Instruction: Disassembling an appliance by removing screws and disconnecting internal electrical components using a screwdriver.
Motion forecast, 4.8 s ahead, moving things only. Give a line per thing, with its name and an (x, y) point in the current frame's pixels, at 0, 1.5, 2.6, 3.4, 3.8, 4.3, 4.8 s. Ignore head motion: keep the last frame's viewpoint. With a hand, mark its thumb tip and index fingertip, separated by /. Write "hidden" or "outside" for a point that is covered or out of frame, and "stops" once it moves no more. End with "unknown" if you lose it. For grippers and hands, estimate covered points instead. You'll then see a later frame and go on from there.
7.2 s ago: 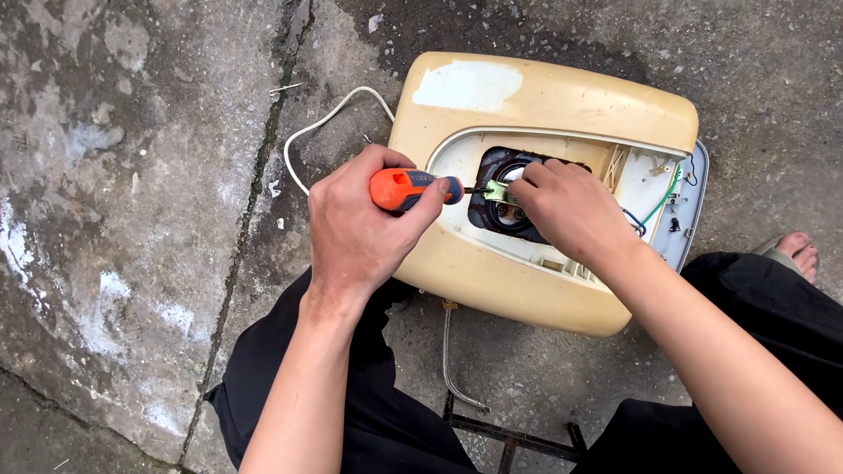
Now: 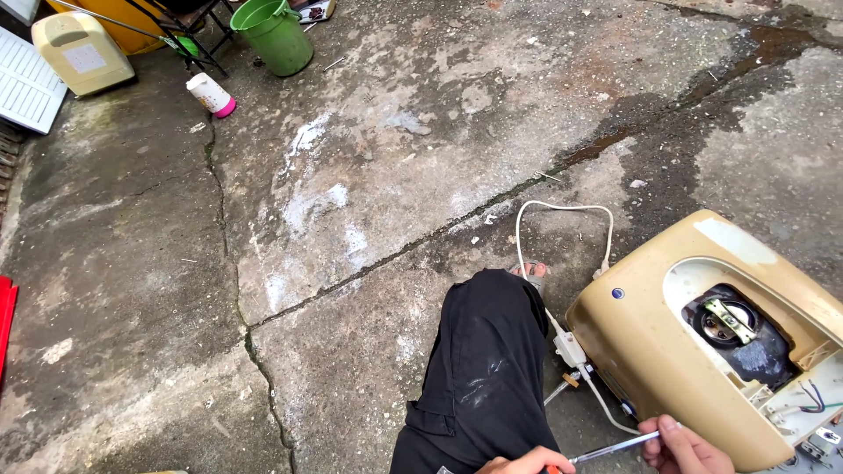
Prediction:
orange and blue screwdriver: (580, 459) outside outside outside (632, 335) (685, 282) (698, 274)
left hand: outside/(566, 470) outside/(573, 469) outside outside (633, 344)/(630, 336) (683, 293)/(677, 281) (697, 287)/(689, 276)
right hand: (669, 422)/(645, 427) (666, 437)/(636, 435) outside outside (704, 343)/(711, 343) (692, 339)/(700, 347) (684, 341)/(689, 357)

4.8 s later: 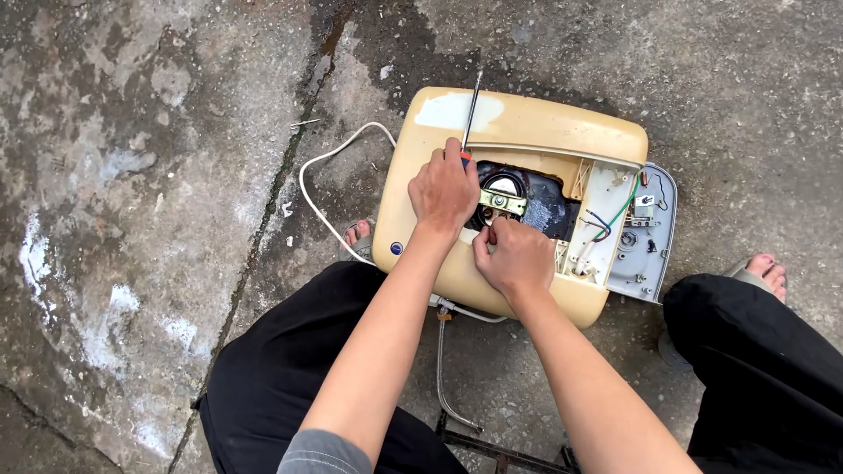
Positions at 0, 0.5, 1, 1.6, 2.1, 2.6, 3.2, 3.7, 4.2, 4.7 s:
orange and blue screwdriver: (465, 147) (469, 143) (468, 147) (468, 162) (468, 162) (473, 146) (493, 303) outside outside outside
left hand: (470, 165)/(458, 156) (476, 166)/(457, 137) (479, 170)/(456, 144) (411, 206)/(390, 181) outside/(259, 456) (495, 167)/(473, 122) (500, 293)/(492, 245) unknown
right hand: (486, 233)/(498, 247) (486, 233)/(496, 246) (485, 234)/(495, 248) (490, 235)/(499, 248) (487, 235)/(498, 249) (489, 250)/(498, 266) (522, 194)/(515, 188) outside outside outside

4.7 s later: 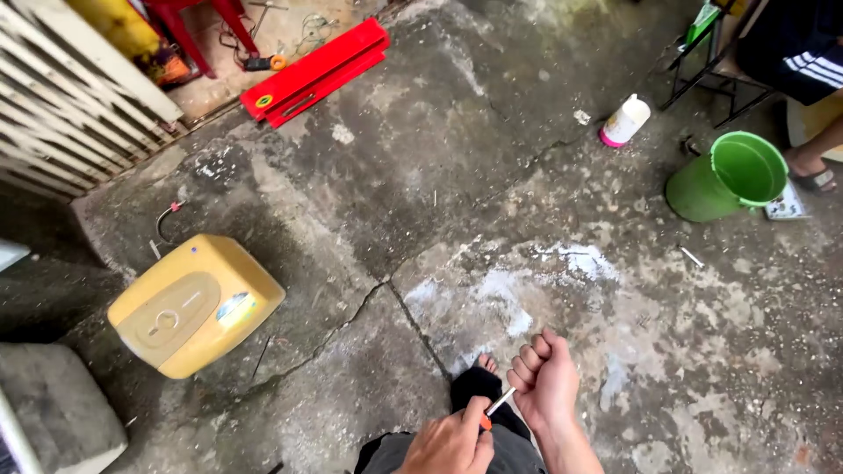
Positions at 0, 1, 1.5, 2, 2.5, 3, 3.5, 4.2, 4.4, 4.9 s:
orange and blue screwdriver: (489, 415) (380, 65) (358, 44) (334, 20) outside outside outside outside outside outside
left hand: (484, 439)/(483, 405) (366, 41)/(370, 35) unknown
right hand: (548, 332)/(554, 362) (404, 13)/(398, 19) (365, 2)/(359, 10) outside outside outside outside outside outside outside

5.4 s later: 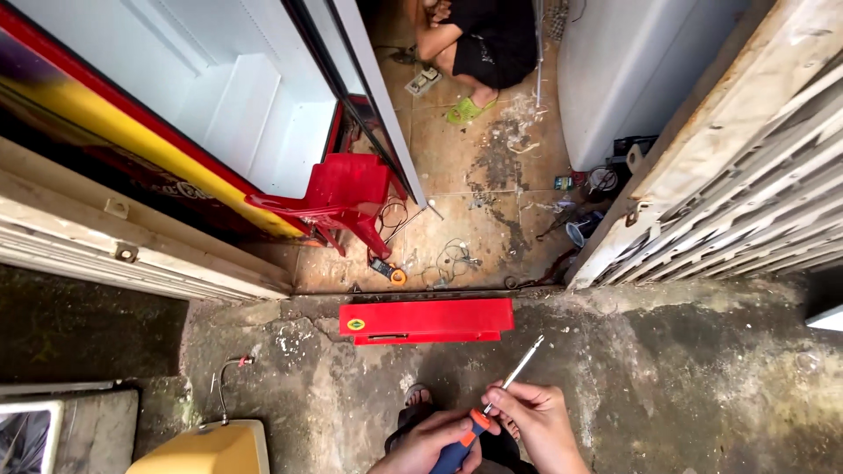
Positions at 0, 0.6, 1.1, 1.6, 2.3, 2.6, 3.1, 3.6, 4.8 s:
orange and blue screwdriver: (487, 409) (518, 355) (474, 340) (318, 417) outside hidden hidden hidden hidden
left hand: (468, 421)/(489, 429) (504, 381)/(500, 385) (460, 359)/(462, 344) (314, 458)/(310, 422) outside unknown
right hand: (498, 393)/(489, 391) (517, 354)/(518, 343) (475, 338)/(473, 333) (328, 407)/(323, 399) outside outside outside outside unknown

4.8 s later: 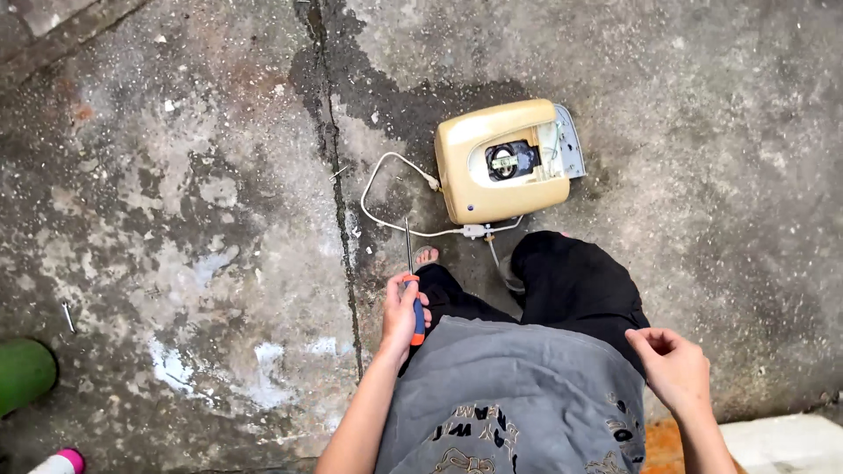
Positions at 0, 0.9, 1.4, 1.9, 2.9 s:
orange and blue screwdriver: (414, 287) hidden hidden (469, 309) (451, 122)
right hand: (632, 337)/(638, 344) (491, 147)/(497, 151) (500, 148)/(499, 151) (490, 148)/(497, 146) (501, 167)/(506, 158)

